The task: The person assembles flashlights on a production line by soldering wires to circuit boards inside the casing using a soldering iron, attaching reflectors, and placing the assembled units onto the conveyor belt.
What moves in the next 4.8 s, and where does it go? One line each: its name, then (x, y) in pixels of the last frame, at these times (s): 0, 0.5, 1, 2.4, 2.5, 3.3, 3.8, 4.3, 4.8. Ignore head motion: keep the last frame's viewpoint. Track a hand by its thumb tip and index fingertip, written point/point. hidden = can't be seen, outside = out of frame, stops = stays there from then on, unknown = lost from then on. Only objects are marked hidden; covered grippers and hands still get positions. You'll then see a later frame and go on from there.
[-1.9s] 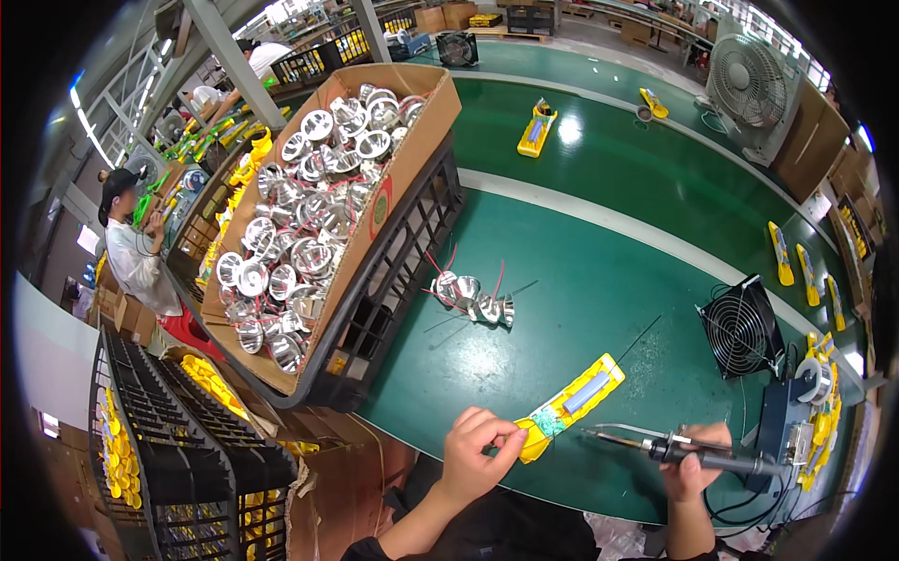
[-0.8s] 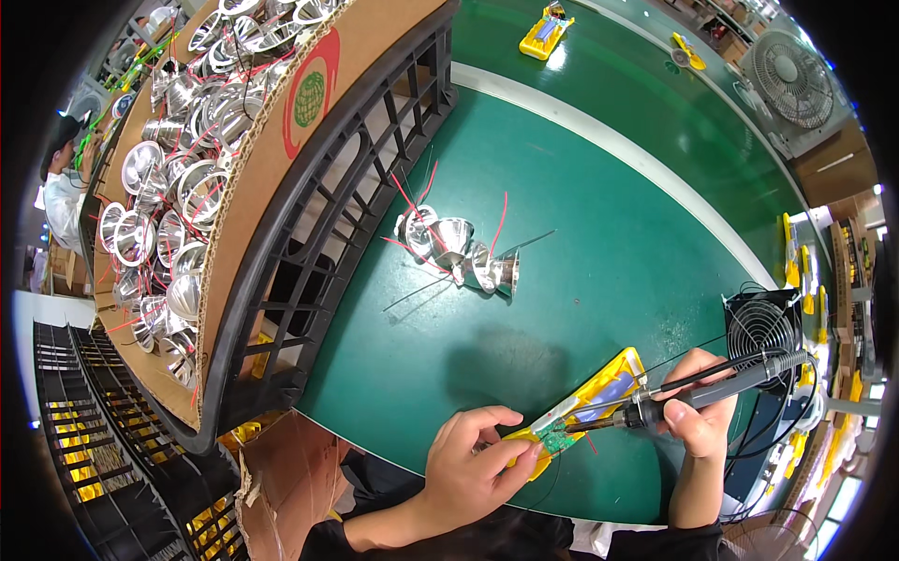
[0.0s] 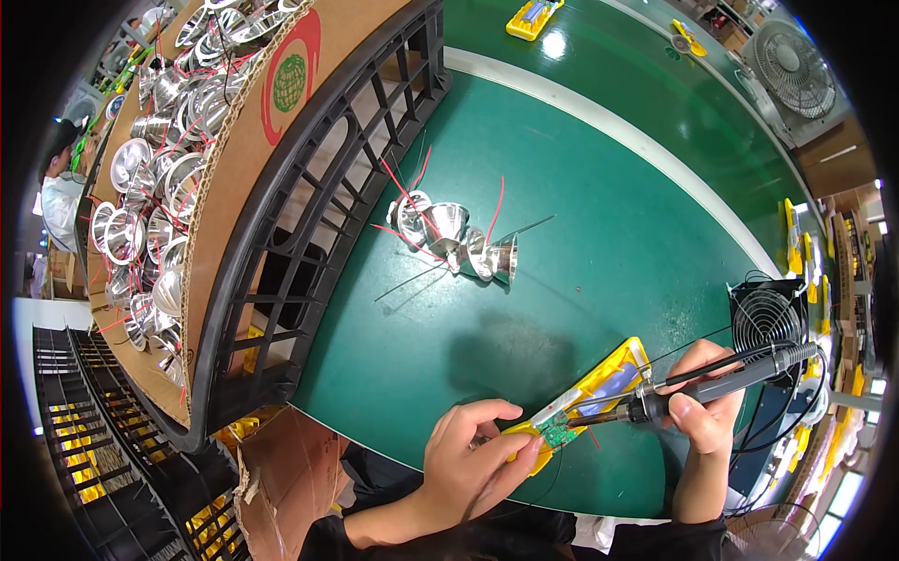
soldering iron: (683, 397) (728, 414) (738, 505) (642, 509) (642, 509) (636, 513) (640, 511) stops
left hand: (531, 444)/(524, 442) (528, 438)/(526, 438) (514, 457)/(521, 447) (520, 452)/(524, 449) (520, 451)/(524, 448) (516, 440)/(515, 438) stops
right hand: (671, 404)/(668, 388) (735, 417)/(734, 391) (739, 517)/(743, 496) (629, 525)/(650, 496) (631, 526)/(651, 497) (616, 513)/(612, 499) (610, 511)/(633, 492) (619, 514)/(638, 492) (621, 518)/(638, 492)

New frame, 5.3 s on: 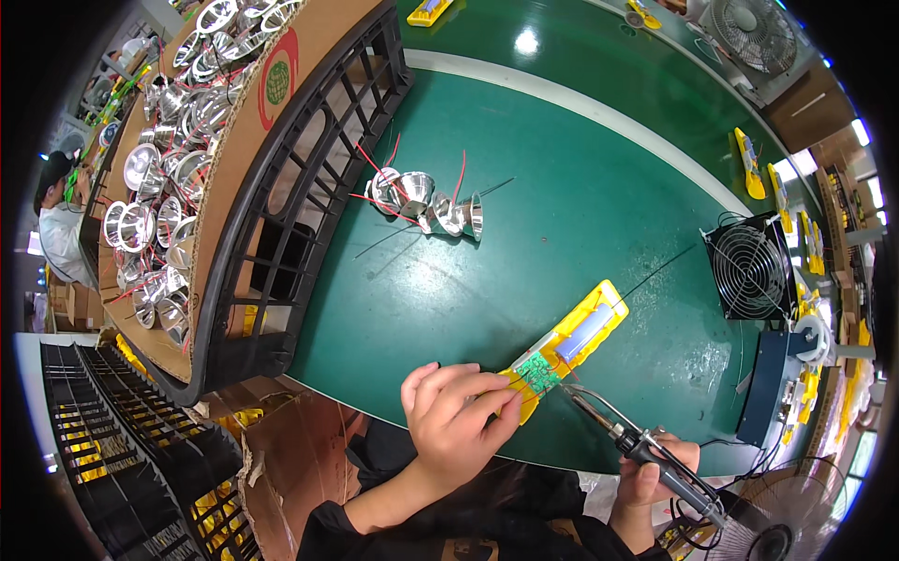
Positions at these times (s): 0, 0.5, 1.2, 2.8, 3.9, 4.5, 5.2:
soldering iron: (660, 461) (670, 458) (661, 406) (668, 484) (660, 452) stops
yellow flashlight casing with circuit board: (560, 349) (612, 289) (583, 31) (566, 13) stops
yellow flashlight casing with circuit board: (749, 163) (749, 163) (749, 163) (749, 163) (578, 369) (579, 374) (580, 377)
silver reflector with wires: (469, 216) (469, 216) hidden (530, 194) (502, 431) stops
left hand: (507, 397)/(505, 396) (551, 355)/(541, 303) (605, 58)/(591, 36) (528, 148)/(510, 155) (532, 419)/(529, 422) stops
right hand: (652, 467)/(646, 451) (676, 462)/(675, 445) (678, 425)/(670, 420) (664, 478)/(674, 469) (657, 451)/(663, 434) (656, 457)/(660, 435) (654, 461)/(661, 443)

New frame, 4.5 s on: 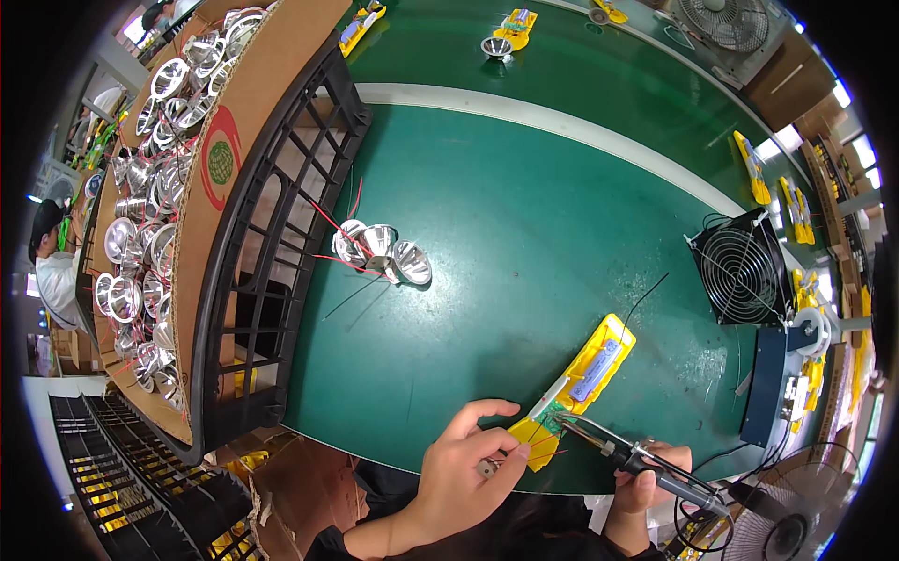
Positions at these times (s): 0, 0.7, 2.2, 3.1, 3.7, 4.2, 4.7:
soldering iron: (646, 468) (650, 471) (686, 476) (668, 473) (656, 467) stops
yellow flashlight casing with circuit board: (572, 391) (573, 393) (559, 373) (562, 383) (565, 387) hidden hidden
right hand: (646, 477)/(652, 452) (645, 480)/(655, 458) (687, 478)/(691, 461) (673, 482)/(677, 457) (645, 470)/(652, 450) stops

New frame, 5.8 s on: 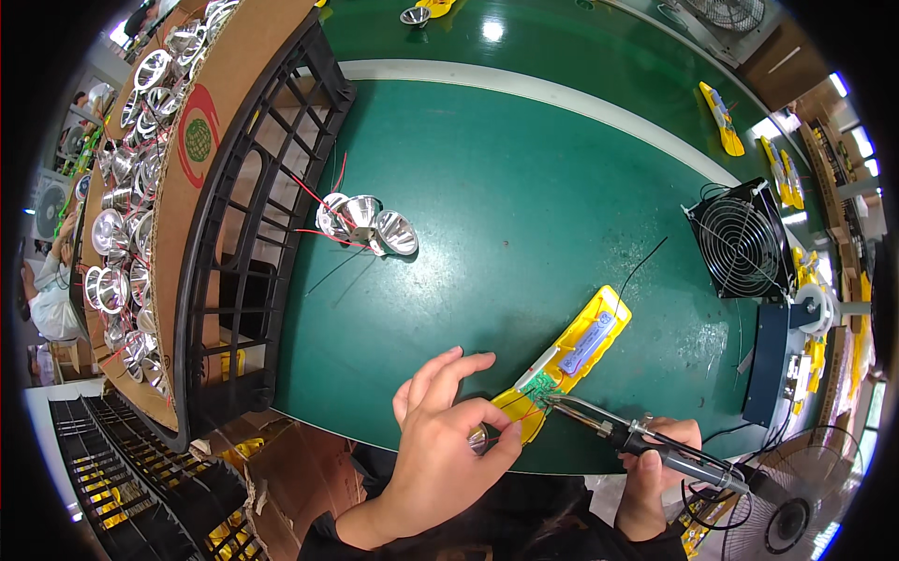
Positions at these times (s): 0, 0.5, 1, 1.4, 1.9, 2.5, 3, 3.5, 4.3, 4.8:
soldering iron: (656, 449) (676, 455) (705, 477) (733, 505) (739, 417) (683, 357) (640, 378) stops
yellow flashlight casing with circuit board: hidden (562, 362) (563, 347) (546, 383) (456, 393) (481, 379) (496, 381) stops
silver reflector with wires: hidden (477, 434) (475, 336) (473, 262) (509, 281) stops
right hand: (647, 451)/(652, 433) (678, 461)/(679, 438) (713, 482)/(710, 460) (741, 516)/(741, 485) (748, 411)/(744, 394) (685, 355)/(678, 335) (642, 380)/(642, 359) (633, 383)/(636, 363) stops

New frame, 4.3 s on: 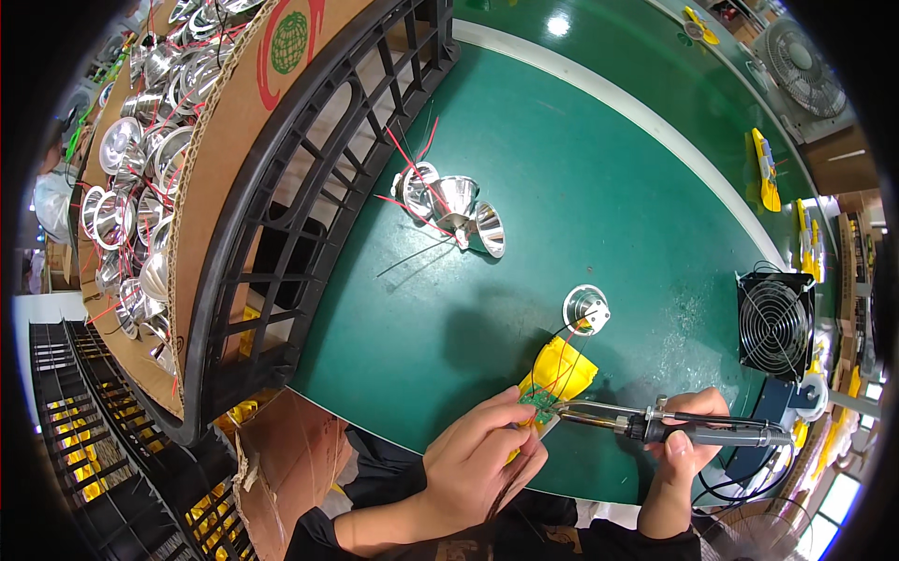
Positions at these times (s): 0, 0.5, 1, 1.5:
soldering iron: (671, 431) (672, 429) (675, 430) (697, 419)
left hand: (530, 434)/(517, 437) (530, 434)/(520, 436) (530, 434)/(521, 435) (525, 429)/(517, 418)
right hand: (671, 435)/(673, 411) (669, 435)/(671, 414) (676, 435)/(677, 411) (706, 424)/(702, 401)

